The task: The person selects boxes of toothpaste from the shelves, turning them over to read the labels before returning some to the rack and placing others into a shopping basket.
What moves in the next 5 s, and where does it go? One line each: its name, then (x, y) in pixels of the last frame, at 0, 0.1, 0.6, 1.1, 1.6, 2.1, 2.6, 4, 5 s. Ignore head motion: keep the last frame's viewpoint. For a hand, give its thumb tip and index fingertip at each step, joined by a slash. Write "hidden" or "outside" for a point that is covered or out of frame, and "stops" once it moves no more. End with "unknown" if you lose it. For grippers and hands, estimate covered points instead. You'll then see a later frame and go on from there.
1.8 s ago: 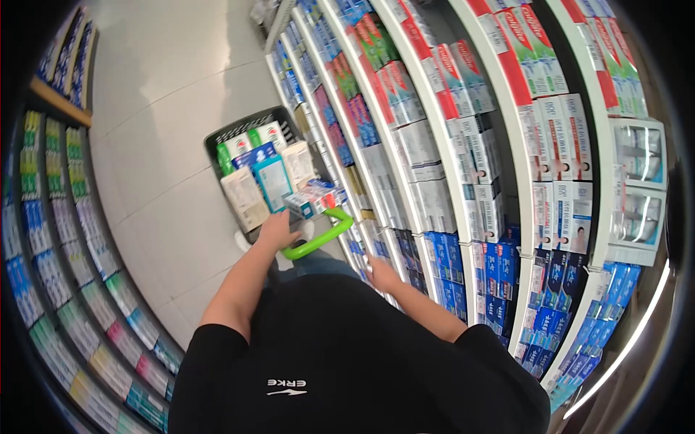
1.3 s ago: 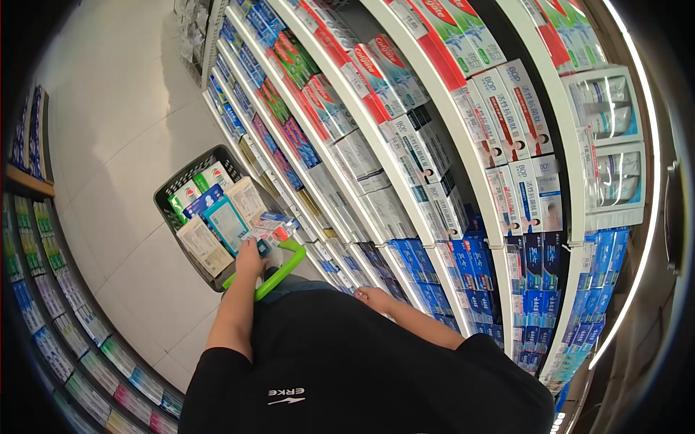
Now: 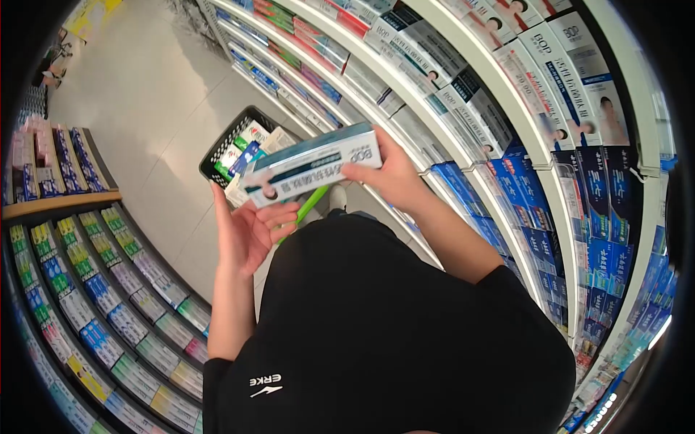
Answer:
black shopping basket with green handle: (250, 152) (250, 152) (250, 152) (250, 152) (262, 169) (264, 170) (262, 170) (262, 169) (234, 174)
white and teal BOP toothpaste box: (313, 165) (316, 164) (336, 149) (355, 123) (443, 79) (448, 69) (459, 72) stops
left hand: (215, 188)/(277, 191) (215, 184)/(276, 181) (301, 194)/(293, 164) (327, 192)/(313, 163) (308, 218)/(297, 214) (307, 218)/(298, 214) (307, 218)/(298, 213) (306, 218)/(298, 214) (291, 223)/(273, 224)
right hand: (344, 170)/(346, 139) (353, 163)/(352, 142) (382, 149)/(367, 129) (383, 159)/(390, 119) (459, 112)/(475, 84) (464, 90)/(482, 75) (464, 99)/(483, 91) (414, 141)/(427, 113) (312, 189)/(308, 183)

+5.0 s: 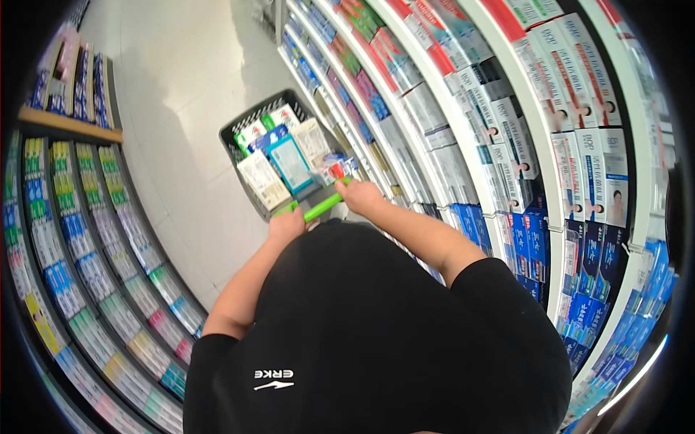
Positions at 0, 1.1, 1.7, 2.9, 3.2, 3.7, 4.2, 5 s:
black shopping basket with green handle: (285, 155) (255, 65) (246, 22) outside stops
red, white and teal Colgate toothpaste box: (331, 169) (331, 169) (331, 169) (247, 33) (311, 15) (355, 75) (359, 72) (402, 92)
left hand: (315, 221)/(295, 217) (265, 143)/(251, 141) (242, 99)/(230, 111) (237, 26)/(233, 34) outside/(287, 1) outside/(332, 16) (337, 21)/outside (360, 36)/(380, 27)
right hand: (346, 194)/(344, 187) (322, 134)/(321, 108) (373, 173)/(375, 175) (352, 214)/(357, 217) (377, 69)/(399, 60) (401, 32)/(414, 32) (392, 34)/(392, 39) (390, 19)/(408, 26)

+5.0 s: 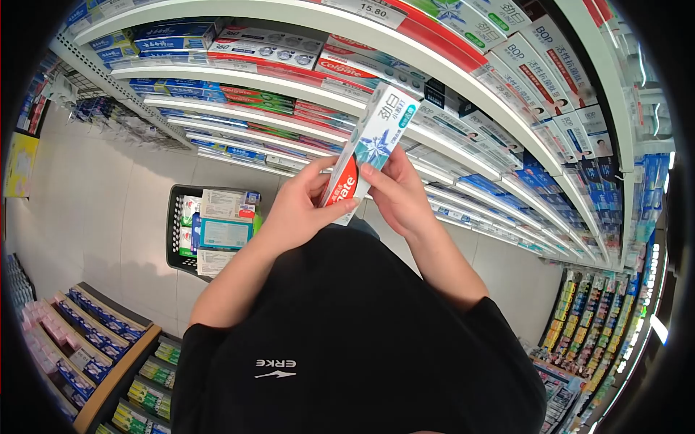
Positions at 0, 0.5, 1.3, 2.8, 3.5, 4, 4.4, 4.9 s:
red, white and teal Colgate toothpaste box: (369, 150) (363, 149) (352, 149) (334, 143) (358, 150) (351, 163) (343, 186) (369, 164)
left hand: (352, 207)/(344, 161) (362, 208)/(343, 172) (347, 142)/(349, 133) (299, 142)/(336, 142) (370, 201)/(331, 132) (362, 185)/(338, 141) (321, 167)/(357, 183) (255, 148)/(326, 156)
right hand: (363, 167)/(366, 134) (350, 181)/(366, 140) (376, 162)/(360, 154) (369, 185)/(356, 183) (359, 175)/(362, 155) (373, 169)/(360, 155) (395, 150)/(406, 113) (420, 163)/(426, 137)

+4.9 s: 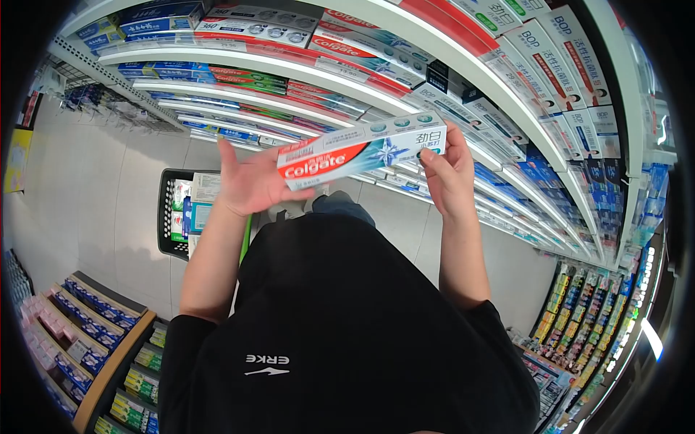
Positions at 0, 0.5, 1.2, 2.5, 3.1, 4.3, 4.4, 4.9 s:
red, white and teal Colgate toothpaste box: (364, 150) (380, 65) (374, 51) (367, 47) (369, 39) stops
red and purple Colgate 360 toothpaste box: hidden hidden hidden hidden hidden (199, 207) (192, 203) (245, 169)
left hand: (238, 133)/(318, 140) (333, 67)/(319, 34) (338, 42)/(325, 16) (329, 47)/(313, 27) (233, 67)/(223, 37) (166, 223)/(179, 230) (152, 229)/(171, 225) (182, 210)/(220, 199)
right hand: (420, 151)/(428, 123) (422, 99)/(444, 84) (403, 75)/(433, 50) (399, 75)/(422, 50) (404, 73)/(435, 46) (353, 161)/(353, 150) (335, 160)/(335, 148) (276, 163)/(282, 116)

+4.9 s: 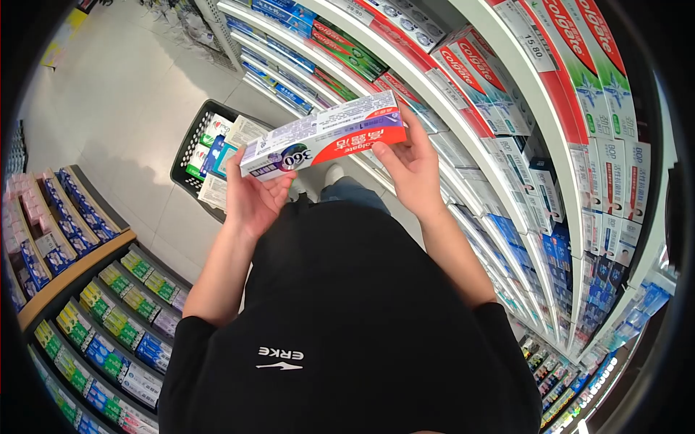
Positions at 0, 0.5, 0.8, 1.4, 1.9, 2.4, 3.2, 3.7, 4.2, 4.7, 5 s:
black shopping basket with green handle: (214, 157) (214, 157) (214, 157) (230, 179) (224, 182) (226, 178) (237, 169) stops
red and purple Colgate 360 toothpaste box: (323, 136) (372, 128) (396, 61) outside outside outside (383, 6) stops
blue Yunnan Baiyao toothpaste box: (289, 146) (289, 146) (289, 146) (289, 146) (289, 146) (289, 146) (289, 146) (289, 146) (285, 151) (345, 180) (339, 190)
left hand: (238, 147)/(284, 154) (277, 149)/(337, 168) (273, 170)/(285, 183) (279, 209)/(264, 217) (279, 210)/(265, 221) (278, 209)/(264, 218) (276, 192)/(263, 200) (314, 167)/(294, 147) (296, 155)/(276, 146) (285, 214)/(303, 183) (241, 223)/(289, 195)
right hand: (374, 148)/(393, 105) (359, 161)/(361, 131) (388, 106)/(397, 55) (390, 5)/outside (388, 7)/outside (379, 5)/outside (380, 145)/(370, 133) (433, 236)/(433, 231) (426, 214)/(426, 210) (425, 129)/(378, 115) (425, 171)/(382, 125)

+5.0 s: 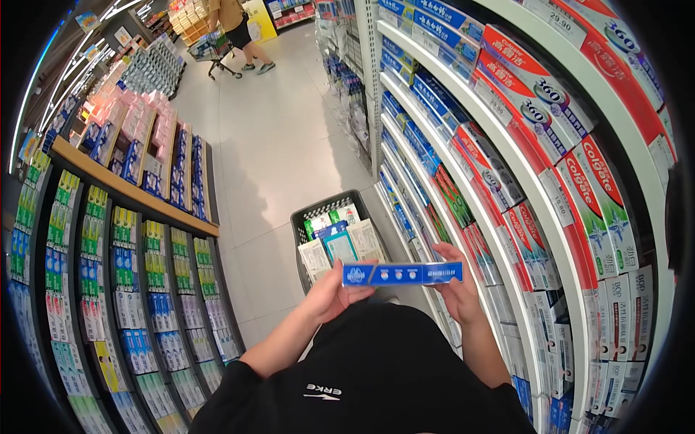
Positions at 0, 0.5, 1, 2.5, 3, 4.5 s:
black shopping basket with green handle: (339, 239) (339, 239) (346, 246) (314, 186) (310, 181) (298, 165)
blue Yunnan Baiyao toothpaste box: (402, 273) (424, 259) (464, 235) (391, 76) (409, 74) (302, 117)
left hand: (336, 257)/(370, 263) (357, 269)/(363, 271) (354, 296)/(343, 290) (329, 227)/(320, 224) (325, 222)/(320, 223) (337, 168)/(344, 166)
right hand: (456, 276)/(445, 245) (451, 280)/(455, 263) (477, 265)/(474, 254) (429, 118)/(438, 93) (439, 102)/(454, 83) (343, 178)/(346, 158)

